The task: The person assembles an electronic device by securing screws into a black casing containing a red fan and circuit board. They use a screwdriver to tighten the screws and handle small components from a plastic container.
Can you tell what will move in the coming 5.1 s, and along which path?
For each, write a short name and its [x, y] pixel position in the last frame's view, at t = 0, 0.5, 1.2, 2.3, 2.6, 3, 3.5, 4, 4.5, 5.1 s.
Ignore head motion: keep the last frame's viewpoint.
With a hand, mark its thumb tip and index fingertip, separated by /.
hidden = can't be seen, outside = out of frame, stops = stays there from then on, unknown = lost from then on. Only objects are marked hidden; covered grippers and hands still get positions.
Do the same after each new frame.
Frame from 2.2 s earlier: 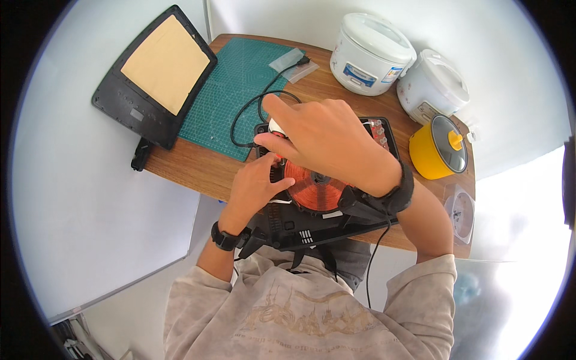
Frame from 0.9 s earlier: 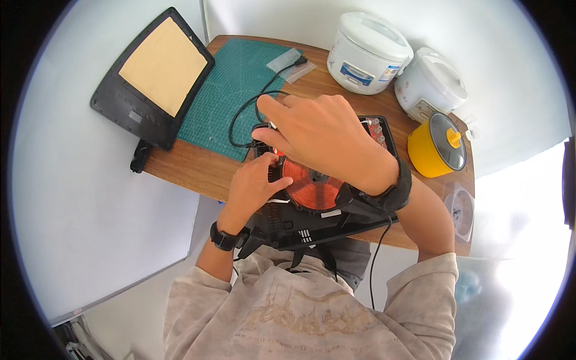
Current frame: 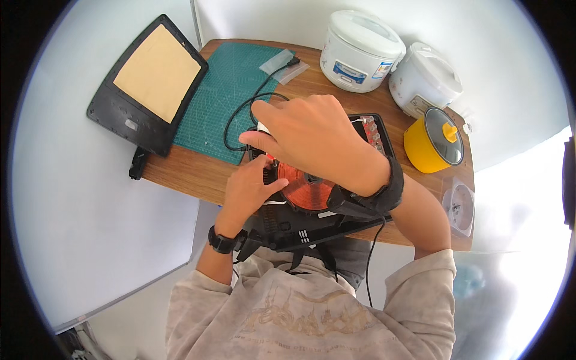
stars-and-stripes screwdriver: [267, 141] [272, 142] [270, 137] [270, 138] [282, 138] [279, 138] [278, 145] [297, 133] [303, 134] [291, 133]
left hand: [284, 182]/[270, 162] [285, 182]/[271, 164] [285, 182]/[271, 164] [286, 181]/[272, 162] [285, 182]/[271, 162] [285, 181]/[271, 163] [284, 181]/[270, 162] [279, 174]/[272, 161] [274, 169]/[272, 161] [283, 182]/[272, 161]
right hand: [260, 144]/[282, 128] [274, 135]/[287, 126] [266, 136]/[274, 116] [248, 140]/[270, 115] [265, 139]/[281, 113] [274, 141]/[283, 112] [261, 152]/[271, 117] [284, 122]/[305, 105] [293, 122]/[313, 109] [284, 121]/[296, 110]

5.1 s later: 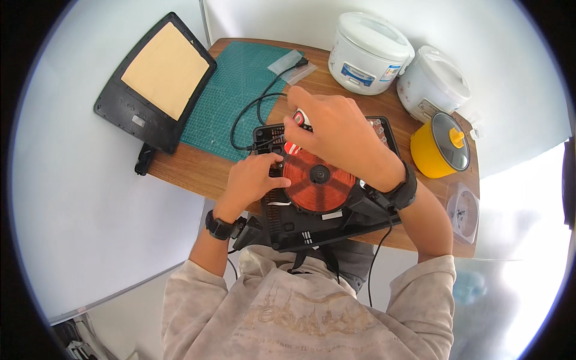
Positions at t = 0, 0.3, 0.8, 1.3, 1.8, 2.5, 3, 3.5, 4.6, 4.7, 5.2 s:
stars-and-stripes screwdriver: [296, 134] [291, 135] [280, 137] [278, 135] [279, 138] [284, 136] [273, 134] [287, 135] [288, 137] [284, 138] [292, 134]
right hand: [290, 122]/[302, 111] [284, 124]/[298, 114] [278, 135]/[280, 119] [273, 129]/[281, 107] [273, 132]/[280, 117] [275, 122]/[302, 111] [278, 124]/[269, 114] [275, 115]/[299, 107] [276, 125]/[288, 107] [276, 134]/[277, 112] [280, 119]/[316, 112]

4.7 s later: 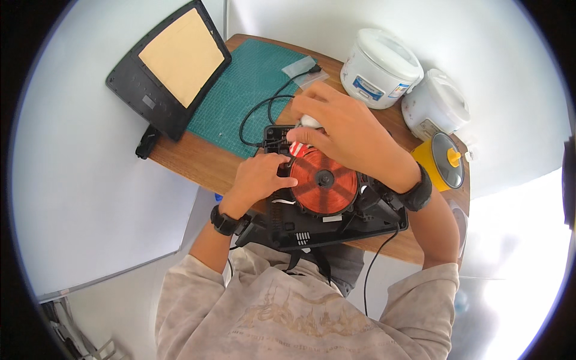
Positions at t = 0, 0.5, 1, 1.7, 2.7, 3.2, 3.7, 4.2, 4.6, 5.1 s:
stars-and-stripes screwdriver: [302, 139] [307, 136] [315, 132] [421, 216] [410, 236] [408, 237] [404, 235] [410, 240] [406, 241] [417, 251]
small silver screw: hidden hidden hidden [289, 165] [289, 165] [289, 165] [286, 163] [284, 162] [302, 178] [330, 203]
left hand: [294, 183]/[283, 162] [294, 183]/[282, 163] [292, 181]/[283, 161] [320, 218]/[341, 194] [332, 218]/[343, 209] [331, 220]/[348, 208] [282, 169]/[287, 158] [279, 165]/[277, 162] [278, 166]/[274, 163] [311, 200]/[306, 194]
right hand: [296, 134]/[299, 113] [298, 121]/[332, 118] [310, 124]/[333, 113] [440, 211]/[447, 207] [428, 234]/[433, 231] [426, 235]/[432, 231] [421, 233]/[428, 229] [425, 238]/[431, 235] [421, 240]/[427, 236] [430, 248]/[435, 241]

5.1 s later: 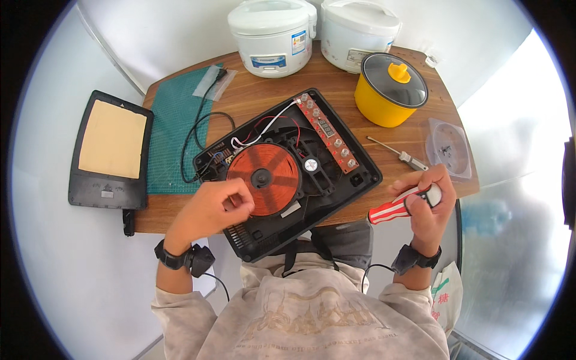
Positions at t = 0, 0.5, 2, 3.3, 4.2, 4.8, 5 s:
stars-and-stripes screwdriver: [392, 210] [333, 238] hidden [320, 222] [312, 219] [306, 219] [316, 216]
small silver screw: [264, 203] [303, 222] hidden hidden hidden hidden hidden
small silver screw: hidden hidden hidden [279, 212] [221, 183] [229, 181] [229, 182]
left hand: [250, 207]/[244, 203] [300, 223]/[290, 210] [243, 223]/[247, 219] [274, 220]/[273, 208] [217, 187]/[216, 181] [224, 186]/[225, 179] [225, 188]/[225, 179]
right hand: [409, 199]/[412, 188] [305, 236]/[311, 226] [445, 155]/[449, 152] [289, 217]/[284, 213] [285, 219]/[273, 200] [286, 221]/[275, 200] [281, 222]/[274, 201]

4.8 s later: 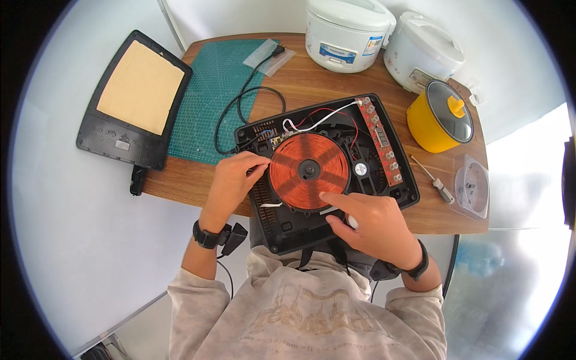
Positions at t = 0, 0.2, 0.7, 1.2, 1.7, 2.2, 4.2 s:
stars-and-stripes screwdriver: [354, 222] [361, 222] [375, 220] [367, 220] [367, 219] [367, 219] [327, 207]
right hand: [331, 220]/[327, 197] [321, 219]/[320, 196] [306, 219]/[305, 192] [304, 210]/[299, 179] [305, 207]/[299, 179] [306, 208]/[298, 179] [312, 212]/[312, 185]

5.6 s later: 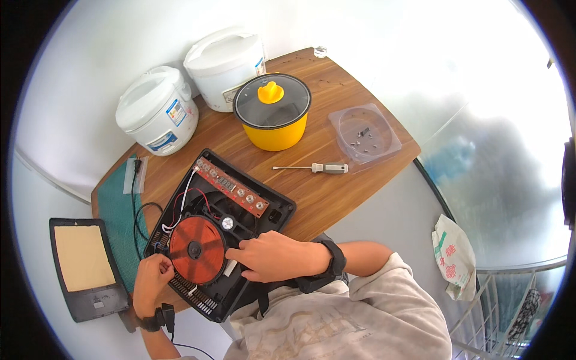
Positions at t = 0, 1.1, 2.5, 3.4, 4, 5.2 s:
stars-and-stripes screwdriver: hidden [372, 191] [392, 200] [321, 223] [395, 157] [300, 224]
clear plastic screw container: [364, 135] [363, 151] [352, 154] [352, 154] [352, 157] [239, 258]
left hand: [170, 269]/[167, 267] [167, 273]/[164, 271] [161, 274]/[159, 269] [245, 261]/[243, 254] [210, 273]/[209, 268] [209, 277]/[194, 244]
right hand: [248, 275]/[234, 255] [361, 188]/[362, 174] [375, 195]/[373, 186] [306, 221]/[304, 218] [381, 156]/[387, 150] [279, 231]/[283, 213]

